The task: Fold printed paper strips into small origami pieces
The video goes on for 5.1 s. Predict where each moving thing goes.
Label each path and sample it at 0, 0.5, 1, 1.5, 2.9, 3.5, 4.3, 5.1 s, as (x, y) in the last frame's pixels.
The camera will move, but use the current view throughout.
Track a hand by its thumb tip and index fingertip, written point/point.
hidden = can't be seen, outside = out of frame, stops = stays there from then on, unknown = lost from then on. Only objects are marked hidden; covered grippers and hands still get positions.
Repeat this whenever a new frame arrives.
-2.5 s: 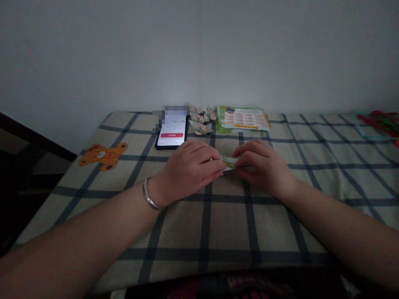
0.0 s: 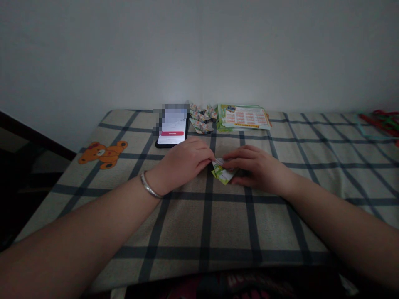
folded printed paper boat: (222, 171) (224, 169) (224, 164) (224, 165) (224, 164) (225, 164) stops
left hand: (210, 161)/(213, 162) (218, 169)/(224, 160) (220, 176)/(219, 168) (217, 175)/(217, 167) (217, 167)/(215, 168) (218, 169)/(221, 167) (217, 172)/(225, 172) (217, 173)/(220, 173)
right hand: (231, 181)/(223, 169) (231, 175)/(232, 174) (236, 172)/(234, 170) (233, 175)/(234, 174) (232, 164)/(232, 166) (233, 165)/(232, 166) (233, 163)/(233, 165) (234, 173)/(229, 173)

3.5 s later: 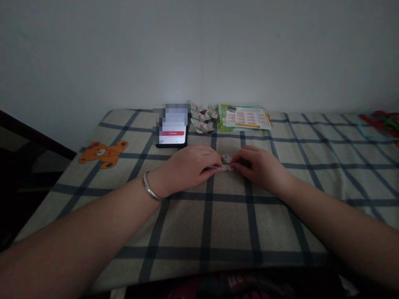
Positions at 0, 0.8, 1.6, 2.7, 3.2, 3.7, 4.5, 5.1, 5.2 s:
left hand: (219, 169)/(222, 167) (218, 173)/(226, 172) (217, 173)/(221, 173) (204, 171)/(216, 173) unknown
right hand: (234, 165)/(233, 167) (234, 163)/(234, 165) (235, 173)/(230, 173) (251, 173)/(243, 175) (254, 173)/(246, 175) (255, 169)/(253, 171) (241, 168)/(240, 165) stops

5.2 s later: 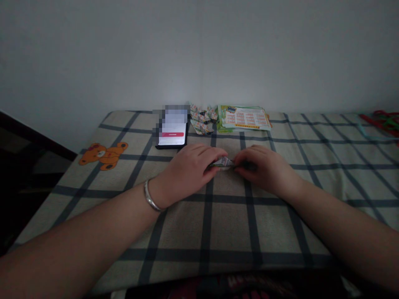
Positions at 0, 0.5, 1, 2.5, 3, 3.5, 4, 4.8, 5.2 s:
left hand: (216, 168)/(225, 156) (217, 171)/(221, 169) (214, 172)/(222, 170) (224, 168)/(220, 170) (224, 166)/(218, 171) (225, 168)/(219, 172) (227, 170)/(224, 173) stops

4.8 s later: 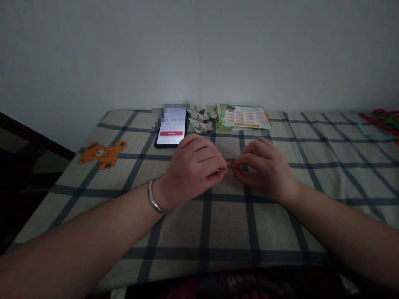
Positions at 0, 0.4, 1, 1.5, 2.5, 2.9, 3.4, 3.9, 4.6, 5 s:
folded printed paper boat: (230, 164) (229, 164) (229, 159) (228, 151) (228, 158) (227, 157) (225, 161) (225, 163) (229, 163) (230, 162)
left hand: (226, 167)/(223, 170) (224, 166)/(222, 169) (219, 162)/(218, 162) (210, 153)/(212, 153) (214, 161)/(215, 161) (213, 159)/(214, 161) (210, 161)/(213, 159) (216, 164)/(221, 160) (221, 165)/(221, 165) (221, 161)/(225, 158)
right hand: (235, 166)/(236, 169) (236, 165)/(236, 168) (240, 161)/(239, 161) (246, 155)/(244, 154) (239, 162)/(238, 162) (240, 162)/(240, 162) (237, 169)/(240, 169) (235, 164)/(234, 164) (240, 167)/(233, 163) (234, 163)/(234, 161)

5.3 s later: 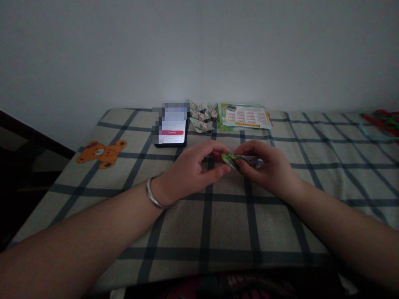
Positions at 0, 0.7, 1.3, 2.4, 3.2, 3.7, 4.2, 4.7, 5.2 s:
folded printed paper boat: (234, 161) (229, 166) (230, 170) (229, 173) (233, 167) (229, 166) (237, 167) (229, 167) (227, 168)
left hand: (228, 168)/(230, 155) (225, 160)/(225, 164) (225, 167)/(228, 169) (224, 170)/(224, 172) (221, 166)/(219, 169) (219, 165)/(220, 166) (222, 167)/(222, 168) (218, 168)/(220, 170) (215, 168)/(217, 169)
right hand: (237, 164)/(235, 159) (235, 165)/(233, 164) (237, 167)/(236, 167) stops

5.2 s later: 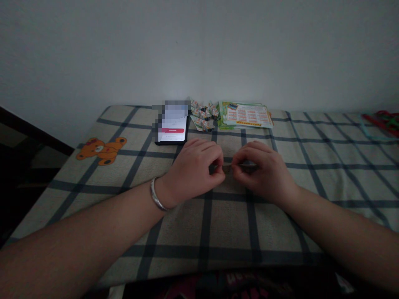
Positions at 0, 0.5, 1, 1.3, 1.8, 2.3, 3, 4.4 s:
folded printed paper boat: (228, 167) (229, 163) (226, 162) (226, 162) (226, 160) (227, 152) (230, 148) (231, 149)
left hand: (216, 166)/(217, 168) (223, 163)/(223, 162) (211, 161)/(211, 162) (219, 162)/(213, 162) (215, 160)/(209, 161) (219, 149)/(220, 156) (216, 158)/(213, 157) (216, 155)/(214, 158)
right hand: (237, 166)/(236, 168) (234, 164)/(234, 166) (234, 162)/(235, 162) (232, 162)/(233, 162) (233, 170)/(230, 155) (236, 159)/(239, 151) (239, 156)/(244, 151) (245, 149)/(251, 149)

